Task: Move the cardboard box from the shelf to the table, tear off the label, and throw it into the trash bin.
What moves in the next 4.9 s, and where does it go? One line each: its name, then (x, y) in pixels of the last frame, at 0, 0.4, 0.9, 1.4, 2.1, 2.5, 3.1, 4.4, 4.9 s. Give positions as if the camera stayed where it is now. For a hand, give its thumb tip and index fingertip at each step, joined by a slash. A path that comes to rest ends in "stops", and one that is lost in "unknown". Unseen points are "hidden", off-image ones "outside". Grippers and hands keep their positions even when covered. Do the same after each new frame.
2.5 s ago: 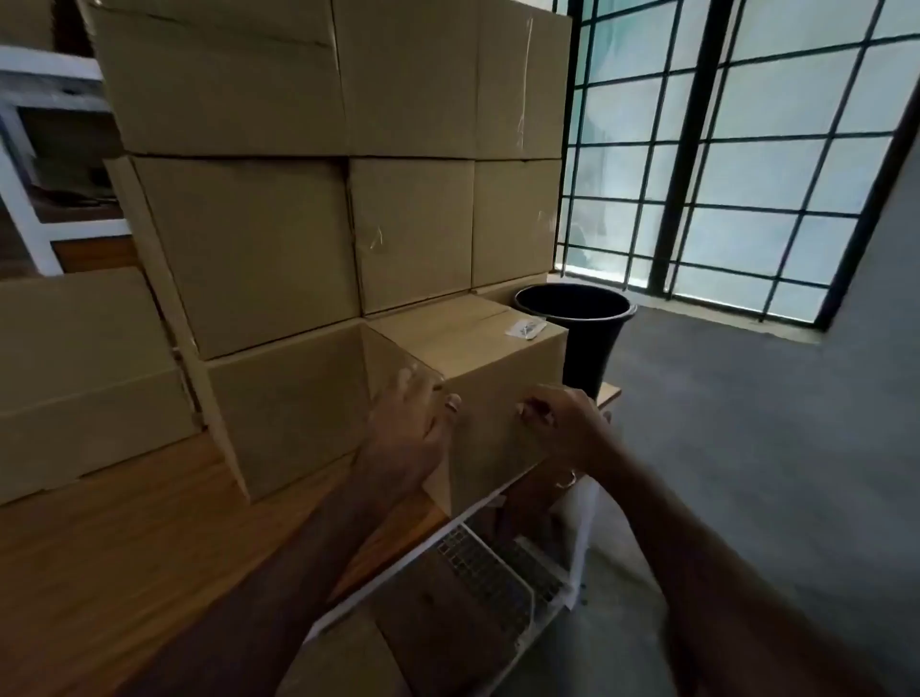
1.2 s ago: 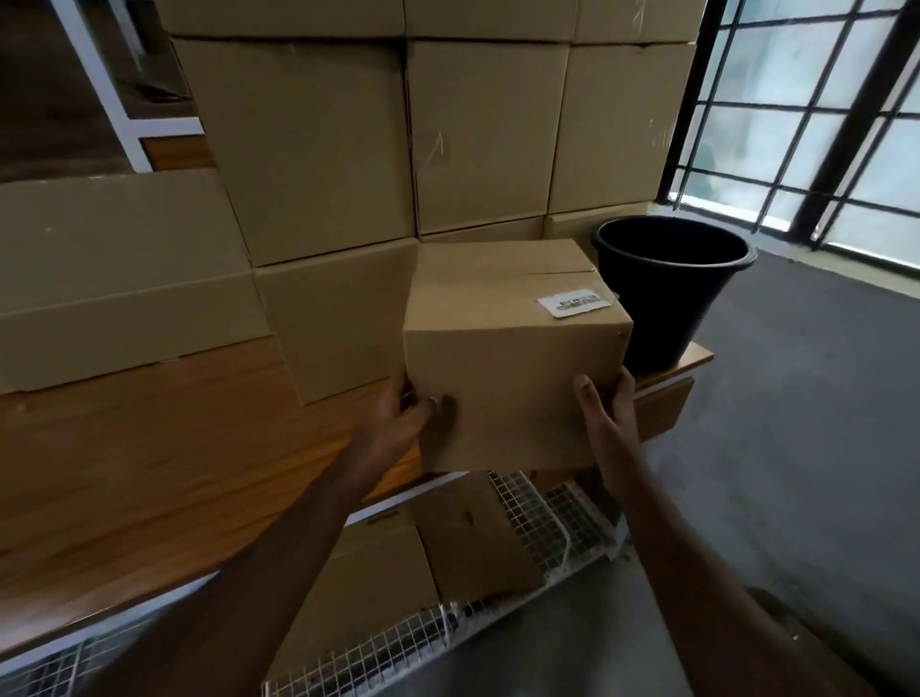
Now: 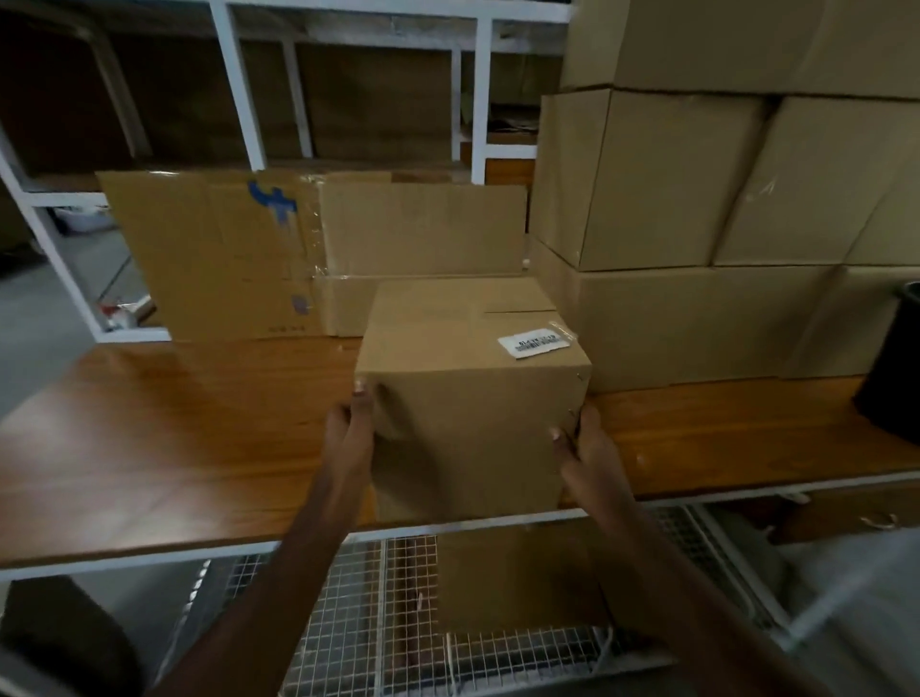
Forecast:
brown cardboard box: (471, 400) (469, 369) (463, 347) stops
left hand: (359, 382)/(364, 389) (369, 332)/(366, 350) (400, 276)/(377, 260) (433, 283)/(424, 283) (432, 277)/(424, 283) stops
right hand: (550, 429)/(562, 403) (540, 388)/(550, 366) (559, 300)/(550, 284) (493, 280)/(468, 285) (494, 289)/(480, 297) (493, 283)/(479, 283) (489, 311)/(478, 297) (494, 306)/(479, 293) (490, 292)/(476, 290)

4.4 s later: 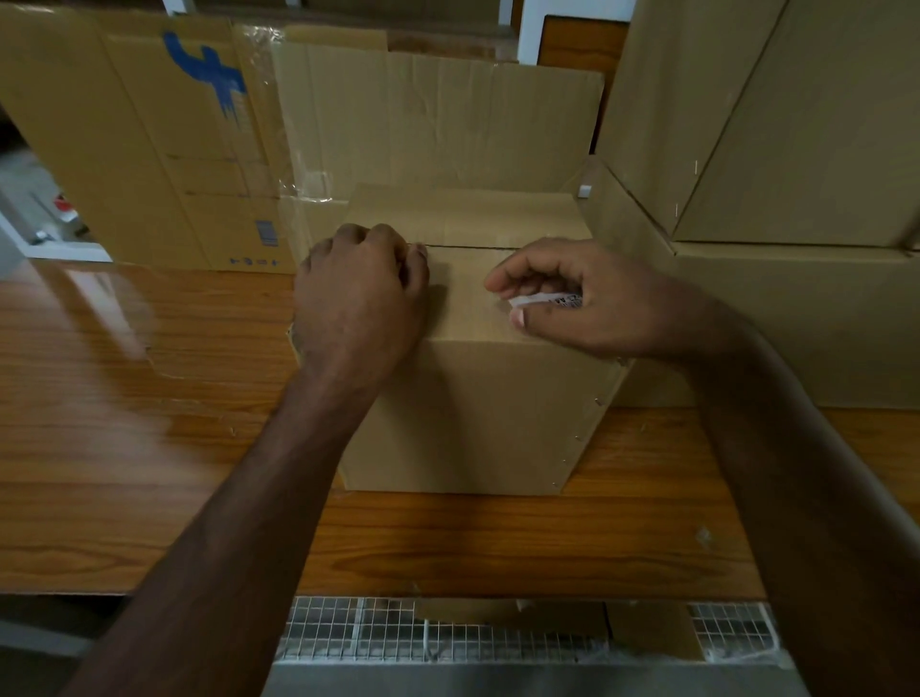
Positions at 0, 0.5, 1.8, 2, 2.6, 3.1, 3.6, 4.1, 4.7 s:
left hand: (413, 237)/(398, 248) (415, 239)/(398, 251) (415, 242)/(396, 253) (414, 242)/(395, 253) (413, 241)/(394, 252) (417, 242)/(392, 251) (417, 243)/(397, 254) (418, 242)/(396, 251) (471, 249)/(440, 236)
right hand: (511, 313)/(489, 283) (509, 284)/(484, 276) (494, 311)/(482, 298) (498, 295)/(480, 291) (479, 312)/(495, 315) (487, 313)/(465, 282) (557, 266)/(561, 244) (575, 272)/(572, 242) (593, 276)/(590, 268)

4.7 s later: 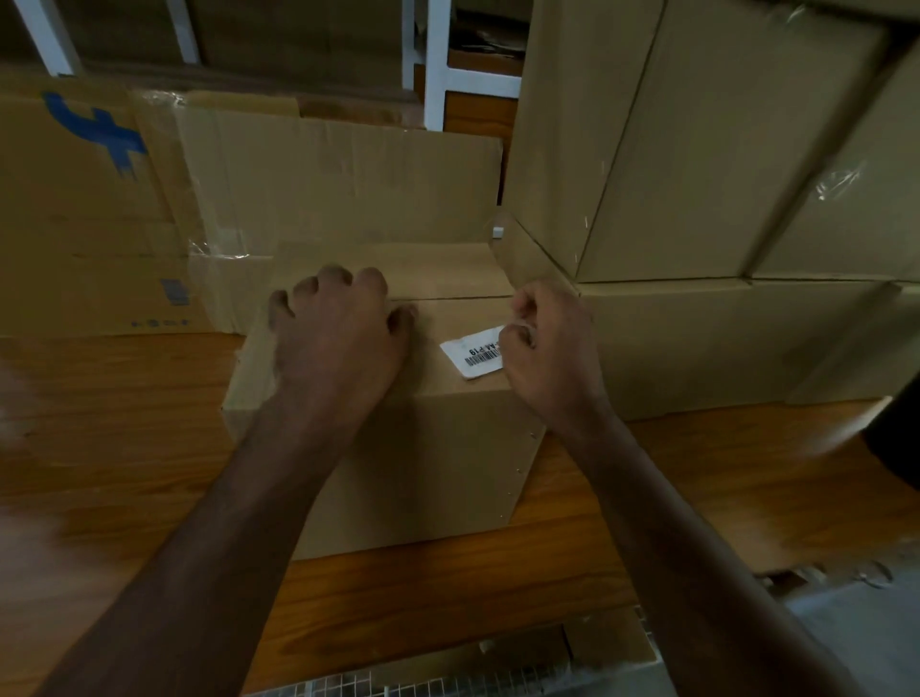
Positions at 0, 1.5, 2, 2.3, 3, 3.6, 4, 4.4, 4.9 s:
white barcode label with clear tape: (479, 352) (481, 353) (479, 358) (479, 359) (502, 364) (526, 472) (544, 507) (504, 484) (511, 487)
left hand: (402, 307)/(370, 294) (384, 297)/(379, 305) (353, 296)/(367, 291) (352, 294)/(363, 289) (352, 296)/(362, 294) (357, 291)/(364, 292) (361, 293)/(368, 295) (365, 296)/(371, 299) (373, 303)/(382, 300)
right hand: (514, 323)/(511, 315) (494, 334)/(484, 330) (503, 340)/(491, 339) (504, 336)/(494, 336) (527, 329)/(533, 301) (449, 365)/(457, 336) (437, 389)/(451, 356) (408, 383)/(434, 349) (438, 381)/(470, 349)

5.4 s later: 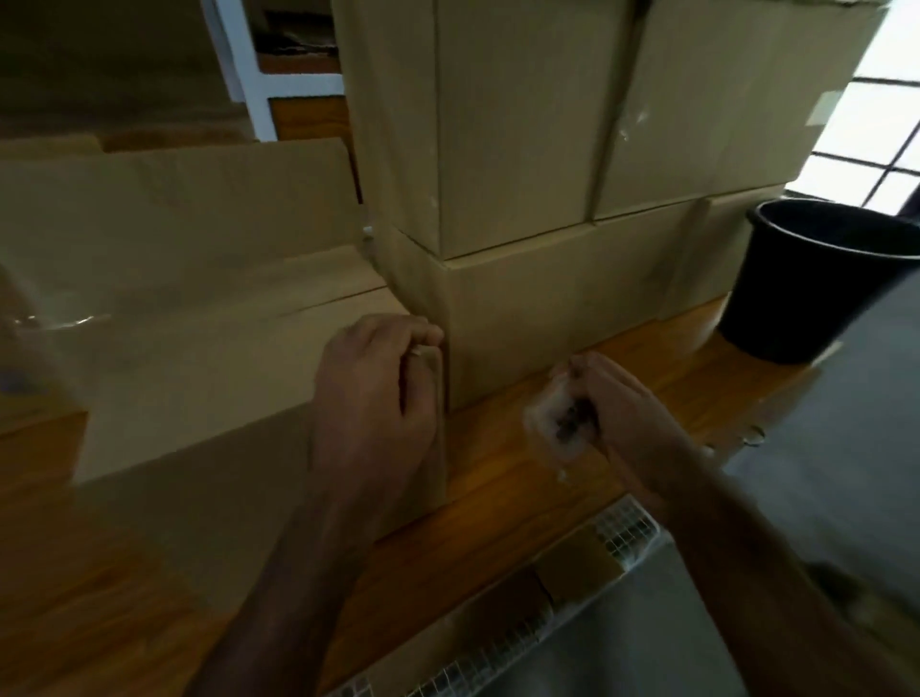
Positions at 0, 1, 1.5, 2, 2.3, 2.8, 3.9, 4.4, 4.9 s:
brown cardboard box: (244, 424) (244, 424) (244, 424) (244, 424) (244, 424) (244, 424) (285, 416) (111, 447) outside
white barcode label with clear tape: (563, 421) outside (865, 230) hidden hidden hidden hidden hidden hidden
left hand: (410, 352)/(435, 336) (820, 264)/(825, 265) (832, 226)/(835, 222) (856, 230)/(858, 226) (838, 238)/(837, 233) (745, 300)/(731, 289) (342, 384)/(298, 353) (126, 430)/(63, 402) outside
right hand: (569, 377)/(551, 392) outside (880, 220)/(877, 220) (892, 233)/(887, 227) (886, 231)/(879, 227) (751, 317)/(743, 309) (384, 399)/(368, 337) (218, 437)/(174, 358) (39, 479)/outside

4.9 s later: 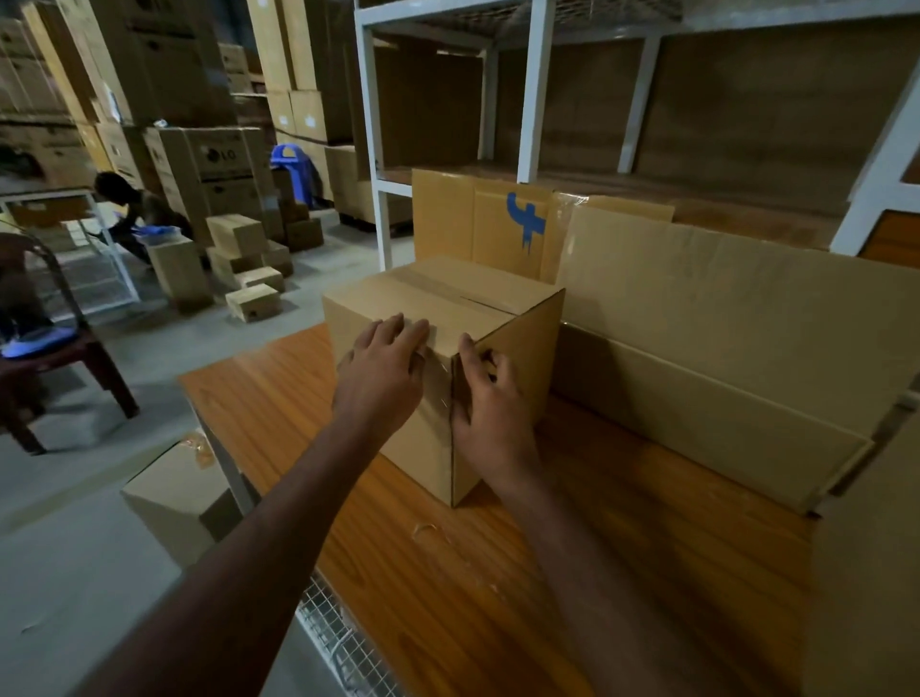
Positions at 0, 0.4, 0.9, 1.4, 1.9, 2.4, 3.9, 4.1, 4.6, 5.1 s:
brown cardboard box: (443, 362) (372, 312) (338, 276) (335, 268) (358, 300) stops
left hand: (423, 350)/(420, 316) (363, 305)/(362, 281) (337, 268)/(340, 253) (338, 260)/(341, 245) (344, 258)/(356, 243) (537, 325)/(561, 330) unknown
right hand: (454, 395)/(469, 326) (388, 344)/(395, 284) (355, 306)/(362, 253) (356, 295)/(359, 244) (364, 291)/(370, 241) (567, 338)/(577, 332) unknown

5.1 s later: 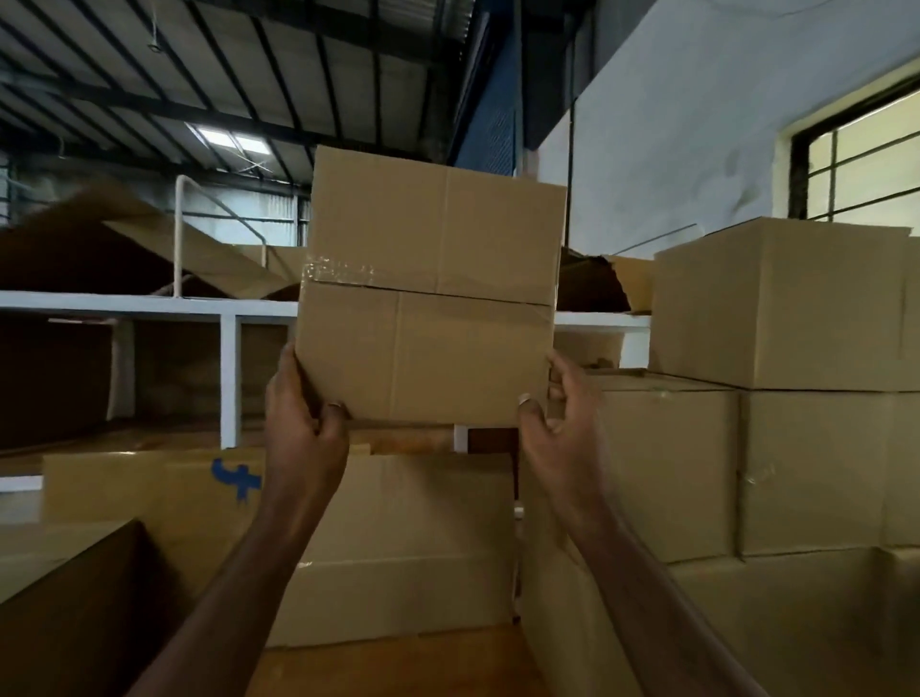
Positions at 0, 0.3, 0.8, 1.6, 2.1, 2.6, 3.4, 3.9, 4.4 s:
brown cardboard box with shipping label: (431, 292) (399, 400) (438, 634) outside outside outside outside outside outside
left hand: (338, 395)/(300, 338) (298, 525)/(261, 460) outside/(309, 670) outside outside outside outside outside/(322, 684) (367, 644)/(329, 630)
right hand: (518, 395)/(547, 347) (507, 496)/(540, 452) outside/(561, 687) outside outside outside outside outside (567, 685)/(572, 646)

